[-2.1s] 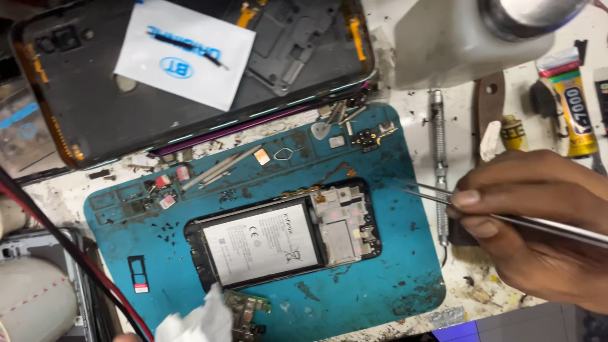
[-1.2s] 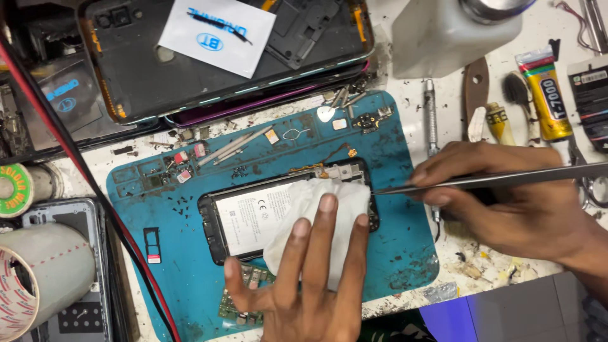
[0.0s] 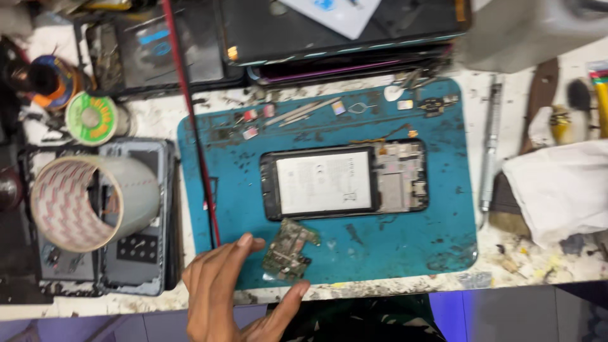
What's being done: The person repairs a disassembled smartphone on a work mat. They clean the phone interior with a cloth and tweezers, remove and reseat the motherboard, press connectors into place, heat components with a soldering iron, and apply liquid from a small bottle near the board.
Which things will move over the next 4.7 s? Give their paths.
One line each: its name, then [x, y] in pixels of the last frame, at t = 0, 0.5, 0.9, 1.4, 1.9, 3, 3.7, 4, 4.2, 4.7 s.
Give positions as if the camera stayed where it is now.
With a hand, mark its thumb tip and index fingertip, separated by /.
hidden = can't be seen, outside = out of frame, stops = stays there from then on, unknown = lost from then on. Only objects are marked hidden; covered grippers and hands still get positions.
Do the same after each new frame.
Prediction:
green motherboard: [289, 251] [289, 251] [290, 282] [298, 259] [295, 263] [232, 282] [263, 278] [269, 280] [273, 281] [316, 292]
small clear plastic film: [275, 276] [283, 289] [291, 301] [302, 319] [321, 294] hidden hidden hidden hidden hidden
left hand: [303, 280]/[251, 238] [315, 283]/[266, 243] [320, 300]/[228, 251] [267, 306]/[278, 201] [288, 312]/[257, 209] outside/[215, 219] outside/[242, 221] outside/[247, 225] outside/[245, 229] [271, 333]/[302, 227]

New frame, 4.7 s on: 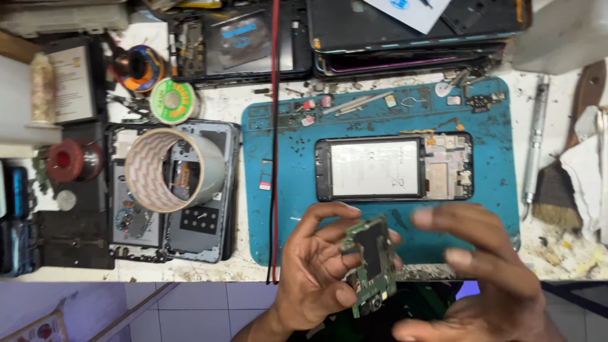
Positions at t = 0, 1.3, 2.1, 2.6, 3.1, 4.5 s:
green motherboard: [371, 264] [427, 279] [420, 286] [407, 274] [421, 272] [400, 224]
left hand: [340, 289]/[352, 209] [421, 272]/[393, 201] [427, 286]/[393, 209] [427, 279]/[390, 208] [443, 291]/[398, 200] [382, 248]/[384, 191]
right hand: [398, 322]/[440, 254] [487, 309]/[416, 252] [474, 326]/[420, 253] [458, 305]/[405, 238] [477, 307]/[414, 236] [405, 280]/[504, 243]

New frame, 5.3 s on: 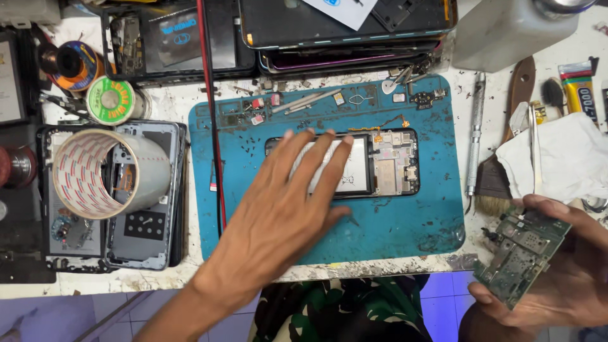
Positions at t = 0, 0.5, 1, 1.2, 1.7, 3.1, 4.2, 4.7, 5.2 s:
green motherboard: [521, 256] [517, 257] [527, 250] [531, 247] [547, 255] [393, 242] [394, 277] [402, 301] [403, 293]
opened smartphone with battery: [346, 164] [345, 168] [328, 155] [270, 150] [349, 204] [315, 216] stops
left hand: [346, 217]/[342, 145] [339, 214]/[337, 124] [307, 236]/[226, 127] [255, 240]/[165, 130] [341, 250]/[315, 186] [384, 275]/[380, 220] [367, 301]/[365, 277] [318, 291]/[344, 289] [361, 292]/[372, 282]
right hand: [471, 262]/[565, 211] [465, 272]/[593, 244] [476, 262]/[553, 205] [482, 260]/[550, 201] [510, 284]/[562, 217] [398, 284]/[405, 206] [425, 320]/[461, 218] [400, 296]/[450, 229] [398, 291]/[442, 235]

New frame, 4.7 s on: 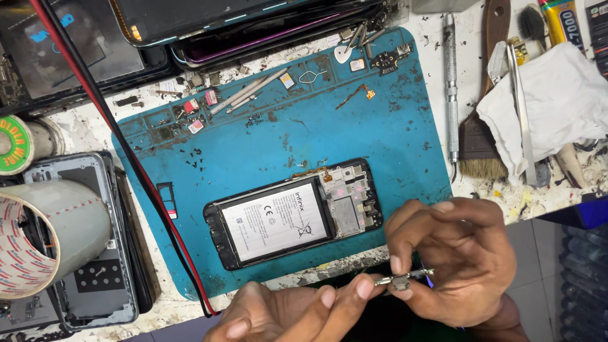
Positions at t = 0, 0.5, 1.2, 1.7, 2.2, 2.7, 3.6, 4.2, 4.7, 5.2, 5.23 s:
green motherboard: [401, 278] [401, 274] [389, 263] [381, 259] [382, 237] [377, 221] [425, 187] [363, 204] [366, 204] [397, 207] [397, 208]
left hand: [315, 279]/[341, 272] [358, 278]/[366, 271] [366, 284]/[348, 262] [382, 310]/[362, 246] [359, 270]/[358, 267] [376, 258]/[346, 224] [355, 250]/[341, 229] [311, 278]/[319, 268] [320, 274]/[321, 267] [382, 258]/[343, 233] [384, 259]/[342, 229]
right hand: [397, 280]/[439, 201] [395, 274]/[432, 207] [399, 266]/[439, 202] [380, 268]/[400, 232] [404, 270]/[399, 220] [402, 260]/[407, 192] [444, 228]/[476, 161] [388, 241]/[395, 183] [390, 244]/[400, 178] [418, 250]/[446, 167] [420, 252]/[447, 170]

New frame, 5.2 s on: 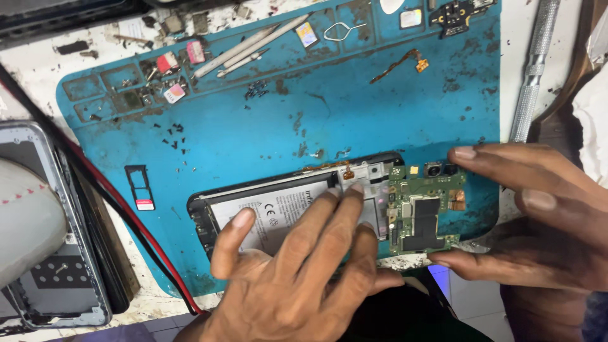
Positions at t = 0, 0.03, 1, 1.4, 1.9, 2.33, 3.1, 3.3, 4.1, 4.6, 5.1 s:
green motherboard: [426, 211] [425, 211] [407, 210] [384, 207] [378, 206] [377, 202] [376, 206] [373, 206] [370, 208] stops
left hand: [400, 270]/[358, 238] [402, 271]/[357, 234] [381, 291]/[337, 225] [351, 271]/[329, 255] [351, 265]/[327, 252] [359, 264]/[345, 251] [349, 252]/[358, 245] [346, 252]/[355, 245] [352, 248]/[349, 245] [347, 246]/[352, 244] [345, 256]/[356, 250]
right hand: [438, 257]/[508, 178] [441, 260]/[509, 181] [416, 252]/[488, 183] [402, 254]/[446, 191] [397, 249]/[426, 189] [399, 248]/[409, 199] [396, 250]/[400, 215] [396, 254]/[401, 219] [392, 255]/[406, 210] [391, 253]/[407, 207] [392, 259]/[399, 227]

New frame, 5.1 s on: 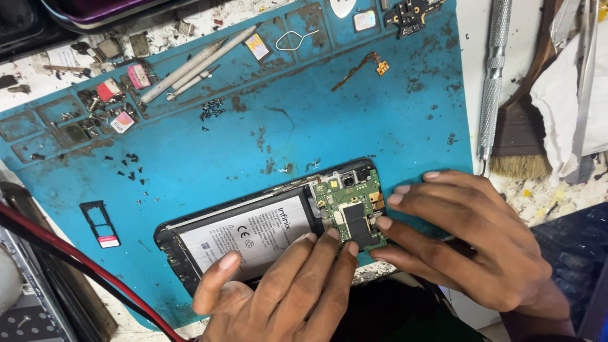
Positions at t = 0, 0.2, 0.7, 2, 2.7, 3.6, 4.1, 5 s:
left hand: [333, 260]/[344, 254] [337, 259]/[345, 256] [335, 268]/[348, 252] [336, 270]/[342, 257] [332, 263]/[344, 255] [345, 253]/[347, 248] [345, 267]/[348, 254] [345, 274]/[354, 250]
right hand: [380, 258]/[384, 227] [384, 254]/[388, 225] [386, 247]/[397, 229] [376, 277]/[391, 207] [400, 260]/[394, 238] [387, 245]/[398, 206] [378, 265]/[374, 213] [370, 264]/[373, 211]

